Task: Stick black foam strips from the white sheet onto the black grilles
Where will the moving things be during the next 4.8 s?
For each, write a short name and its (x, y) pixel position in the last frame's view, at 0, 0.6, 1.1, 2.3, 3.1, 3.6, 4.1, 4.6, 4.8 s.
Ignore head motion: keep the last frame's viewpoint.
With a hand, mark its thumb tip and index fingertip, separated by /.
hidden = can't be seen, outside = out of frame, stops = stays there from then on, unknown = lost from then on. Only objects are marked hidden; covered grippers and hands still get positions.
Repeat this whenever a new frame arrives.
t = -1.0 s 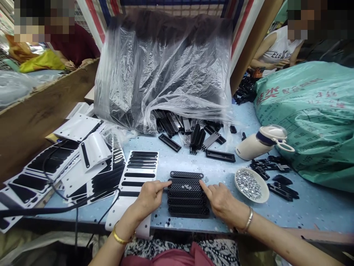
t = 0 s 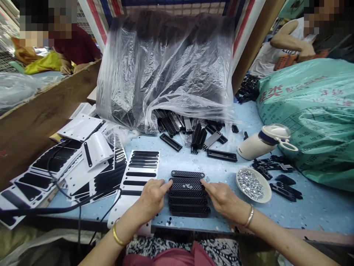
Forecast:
left hand: (159, 189)/(173, 182) (172, 195)/(183, 187) (170, 195)/(183, 188) (169, 196)/(181, 187) (168, 196)/(182, 188) (158, 195)/(172, 187) (163, 191)/(173, 186) stops
right hand: (211, 191)/(200, 180) (205, 196)/(191, 186) (213, 200)/(198, 189) (213, 198)/(199, 188) (214, 201)/(198, 188) (214, 201)/(199, 189) (207, 191)/(198, 189) (204, 187)/(202, 187) (203, 189)/(202, 187)

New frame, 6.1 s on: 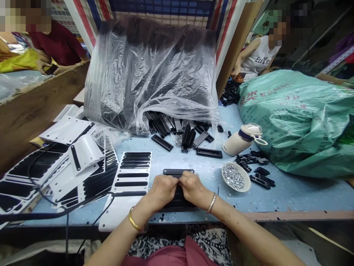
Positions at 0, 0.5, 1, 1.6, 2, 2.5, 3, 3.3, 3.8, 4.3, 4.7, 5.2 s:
left hand: (175, 182)/(175, 189) (170, 193)/(170, 198) (168, 194)/(174, 195) (164, 200)/(173, 192) (163, 200)/(173, 192) (163, 199)/(173, 192) (163, 199)/(174, 192) (163, 199)/(174, 192) (154, 200)/(166, 192) (160, 196)/(167, 194) (178, 191)/(177, 198) (171, 200)/(172, 200)
right hand: (182, 182)/(181, 188) (181, 192)/(182, 195) (193, 197)/(183, 193) (197, 202)/(185, 193) (198, 203)/(186, 193) (195, 198)/(187, 193) (199, 200)/(189, 192) (203, 198)/(192, 192) (201, 199)/(192, 191) (194, 192)/(187, 191) (184, 189)/(183, 197) (189, 197)/(184, 194)

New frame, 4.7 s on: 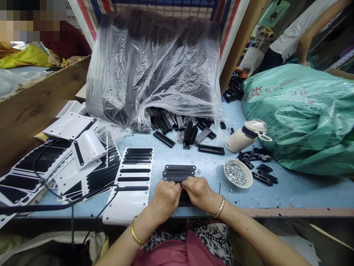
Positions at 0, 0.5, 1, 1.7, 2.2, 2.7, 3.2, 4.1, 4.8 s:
left hand: (180, 187)/(179, 193) (173, 195)/(174, 195) (169, 199)/(175, 195) (167, 199)/(175, 194) (164, 200)/(172, 196) (158, 200)/(166, 195) (160, 198)/(167, 197) (167, 205)/(171, 201) (166, 205)/(170, 199)
right hand: (186, 185)/(185, 192) (191, 193)/(186, 189) (200, 201)/(189, 195) (210, 206)/(195, 192) (210, 208)/(194, 194) (207, 207)/(193, 194) (200, 206)/(192, 194) (232, 171)/(232, 175) (238, 173)/(235, 174)

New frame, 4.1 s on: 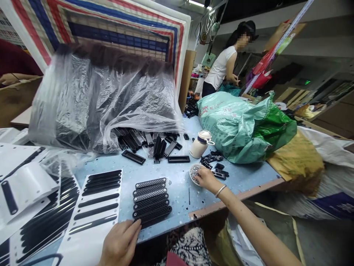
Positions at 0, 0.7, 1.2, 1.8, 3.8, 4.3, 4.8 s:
white sheet of black foam strips: (96, 213) (96, 213) (96, 213) (96, 213) (94, 244) (104, 252) (105, 257)
black plastic grille: (154, 216) (155, 217) (155, 219) (142, 169) stops
black foam strip: (93, 224) (93, 224) (93, 224) (93, 224) (93, 224) outside outside
left hand: (137, 227)/(141, 221) (136, 227)/(140, 219) (137, 233)/(143, 235) (130, 176)/(134, 174) outside outside outside
right hand: (196, 175)/(197, 178) (201, 175)/(199, 177) (202, 175)/(199, 174) (203, 172)/(199, 171) (102, 264)/outside outside outside

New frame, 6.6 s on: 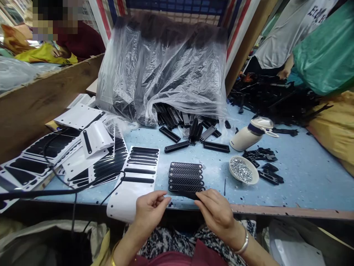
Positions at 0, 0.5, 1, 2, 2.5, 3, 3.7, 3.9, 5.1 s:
black plastic grille: (185, 188) (184, 194) (179, 195) (178, 196) (178, 196) (177, 195) (179, 195) (179, 195) (189, 195)
black foam strip: (186, 194) (188, 192) (179, 194) (178, 194) (178, 194) (177, 194) (179, 193) (179, 193) (189, 193)
left hand: (170, 198)/(168, 194) (170, 195)/(172, 190) (168, 196)/(172, 191) (168, 194)/(171, 190) (168, 194)/(171, 190) (168, 194)/(171, 190) (170, 194)/(176, 193) stops
right hand: (200, 200)/(192, 195) (205, 196)/(199, 192) (190, 196)/(184, 193) (186, 195)/(182, 192) (187, 195)/(182, 192) (185, 194)/(182, 192) (187, 196)/(182, 191) (187, 197)/(182, 191) (212, 200)/(210, 193)

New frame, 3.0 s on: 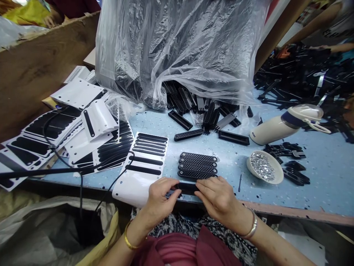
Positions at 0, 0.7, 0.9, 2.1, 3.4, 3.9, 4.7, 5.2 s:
white sheet of black foam strips: (143, 169) (143, 169) (143, 169) (143, 169) (140, 202) (142, 205) (142, 167) (142, 167)
black plastic grille: (188, 189) (189, 189) (189, 189) (200, 190) (195, 191) stops
black foam strip: (188, 188) (190, 187) (190, 187) (201, 188) (197, 190) stops
black foam strip: (144, 170) (144, 170) (144, 170) (144, 170) (137, 203) (136, 193) (186, 191) (198, 185)
left hand: (178, 188)/(182, 184) (181, 188)/(188, 188) (181, 188)/(188, 187) (181, 188)/(185, 187) (125, 216)/(128, 210) (130, 205)/(136, 197) (161, 185)/(160, 177) (186, 183)/(181, 188)
right hand: (198, 190)/(194, 187) (200, 192)/(194, 185) (200, 193)/(195, 185) (229, 198)/(227, 191) (135, 213)/(133, 206) (137, 194)/(138, 202) (192, 197)/(185, 189) (213, 195)/(205, 190)

